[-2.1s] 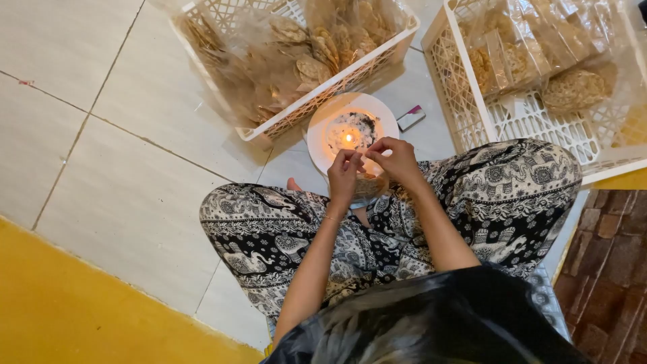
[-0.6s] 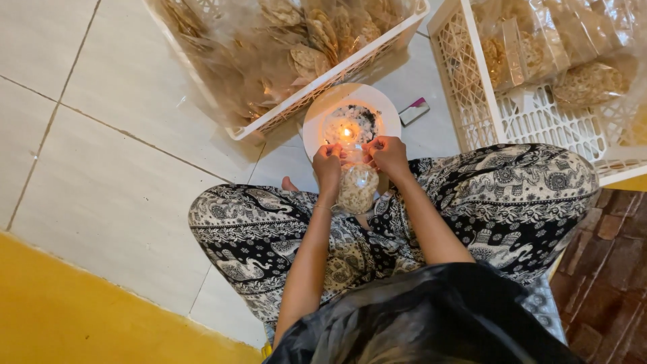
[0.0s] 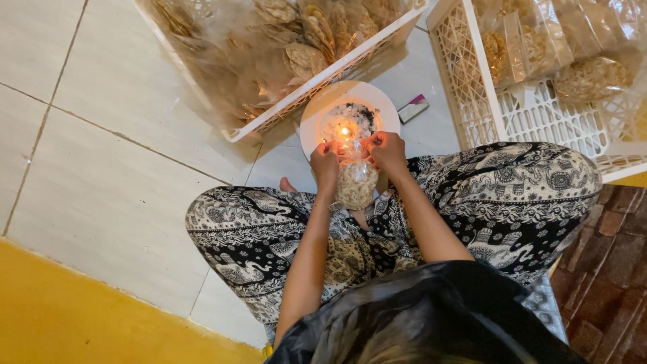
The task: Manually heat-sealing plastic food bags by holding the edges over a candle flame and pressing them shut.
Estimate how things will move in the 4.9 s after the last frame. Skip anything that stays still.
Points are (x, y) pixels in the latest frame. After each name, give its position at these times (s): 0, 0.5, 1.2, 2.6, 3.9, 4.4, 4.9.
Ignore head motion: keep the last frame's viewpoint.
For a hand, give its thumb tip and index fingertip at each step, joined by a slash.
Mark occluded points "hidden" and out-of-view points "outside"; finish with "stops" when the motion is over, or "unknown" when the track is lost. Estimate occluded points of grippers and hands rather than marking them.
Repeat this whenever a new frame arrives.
clear plastic bag of round crackers: (356, 183) (357, 183) (360, 182) (368, 205) (362, 199) (358, 194) (356, 191)
left hand: (336, 142)/(338, 144) (334, 142)/(337, 144) (341, 138)/(344, 140) (362, 160)/(366, 162) (351, 155)/(353, 159) (345, 151)/(347, 153) (340, 148)/(342, 151)
right hand: (369, 145)/(364, 148) (370, 146)/(364, 149) (375, 144)/(372, 146) (374, 164)/(376, 163) (371, 162)/(372, 164) (367, 153)/(366, 157) (366, 150)/(364, 155)

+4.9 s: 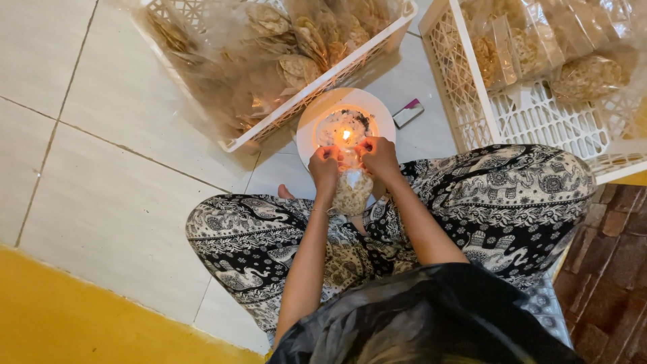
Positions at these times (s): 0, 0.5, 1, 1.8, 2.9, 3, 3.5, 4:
clear plastic bag of round crackers: (352, 190) (351, 189) (351, 188) (354, 186) (364, 186) (364, 188) (367, 202) (369, 201)
left hand: (335, 148)/(337, 151) (334, 146)/(336, 150) (332, 146)/(335, 148) (341, 146)/(342, 147) (350, 152)/(354, 155) (352, 155)/(357, 157) (362, 164)/(365, 167) (361, 164)/(365, 167)

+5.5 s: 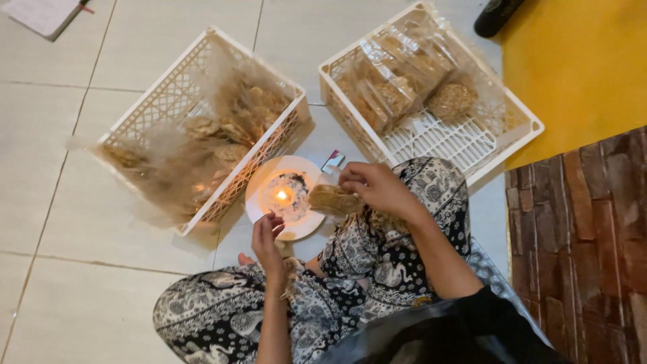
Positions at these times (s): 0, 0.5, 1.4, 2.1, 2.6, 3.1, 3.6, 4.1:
clear plastic bag of round crackers: (335, 199) (491, 100) (476, 92) (471, 97) (460, 116) stops
left hand: (264, 218)/(274, 213) (225, 242)/(231, 234) (266, 236)/(269, 232) (269, 237)/(272, 232) (271, 236)/(274, 230) (269, 239)/(272, 233) (242, 236)/(247, 231) (235, 237)/(240, 231)
right hand: (345, 186)/(340, 184) (474, 109)/(466, 112) (464, 96)/(457, 96) (453, 125)/(458, 118) (443, 122)/(443, 124) (420, 97)/(411, 97) (307, 140)/(292, 127) (217, 169)/(204, 162)

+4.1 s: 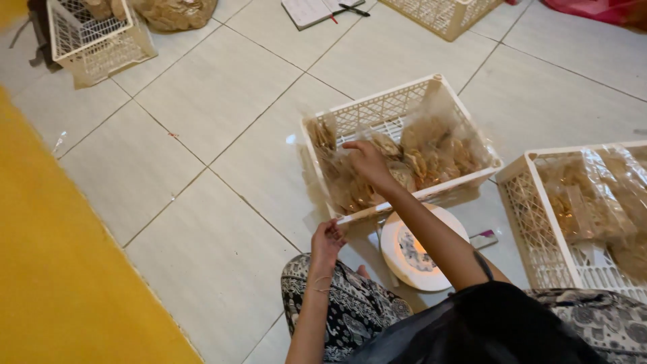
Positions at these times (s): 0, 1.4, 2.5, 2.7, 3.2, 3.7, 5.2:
clear plastic bag of round crackers: hidden (335, 142) (424, 253) (424, 253) (421, 250) (419, 249) (415, 249)
left hand: (330, 220)/(336, 218) (312, 213)/(317, 209) (430, 266)/(415, 248) (428, 265)/(415, 248) (425, 264)/(412, 244) (432, 266)/(412, 247) (394, 229)/(393, 219)
right hand: (351, 155)/(343, 145) (384, 107)/(359, 96) (440, 229)/(434, 222) (446, 225)/(440, 220) (483, 211)/(479, 206) (445, 227)/(443, 219) (434, 233)/(433, 221)

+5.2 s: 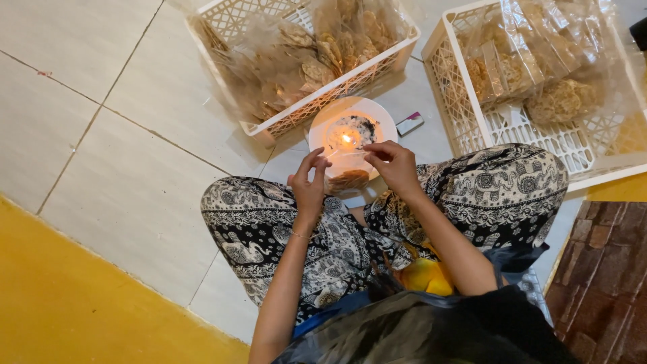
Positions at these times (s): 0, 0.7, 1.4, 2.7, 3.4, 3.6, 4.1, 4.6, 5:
left hand: (325, 159)/(323, 148) (324, 156)/(322, 152) (349, 160)/(344, 162) (348, 158)/(346, 168) (345, 157)/(345, 169) (345, 158)/(345, 168) (348, 159)/(350, 167) (346, 159)/(344, 162) (346, 160)/(344, 161)
right hand: (367, 158)/(365, 146) (363, 157)/(360, 156) (367, 148)/(360, 155) (358, 156)/(354, 156) (373, 144)/(363, 148) (371, 146)/(359, 150) (362, 156)/(357, 158) stops

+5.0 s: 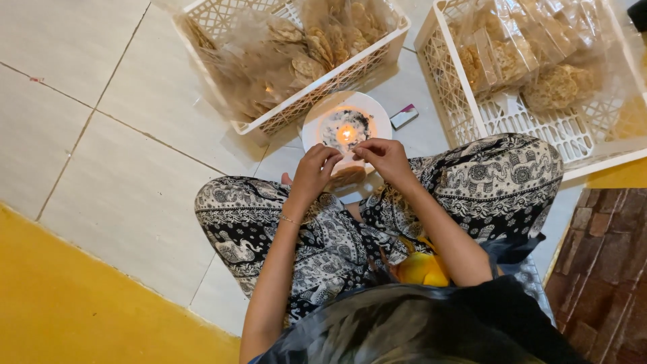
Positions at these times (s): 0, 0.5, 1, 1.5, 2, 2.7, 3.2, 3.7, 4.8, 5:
clear plastic bag of round crackers: (348, 175) (347, 175) (351, 175) (355, 172) (356, 173) (356, 172) (354, 172) (361, 169) (357, 170) (356, 168)
left hand: (341, 157)/(339, 158) (340, 156)/(341, 159) (339, 159)/(339, 160) (331, 158)/(333, 160) (326, 157)/(328, 164) (322, 159)/(324, 166) (319, 155)/(321, 158) (354, 146)/(350, 148) (345, 149)/(344, 154) (338, 150)/(337, 154)

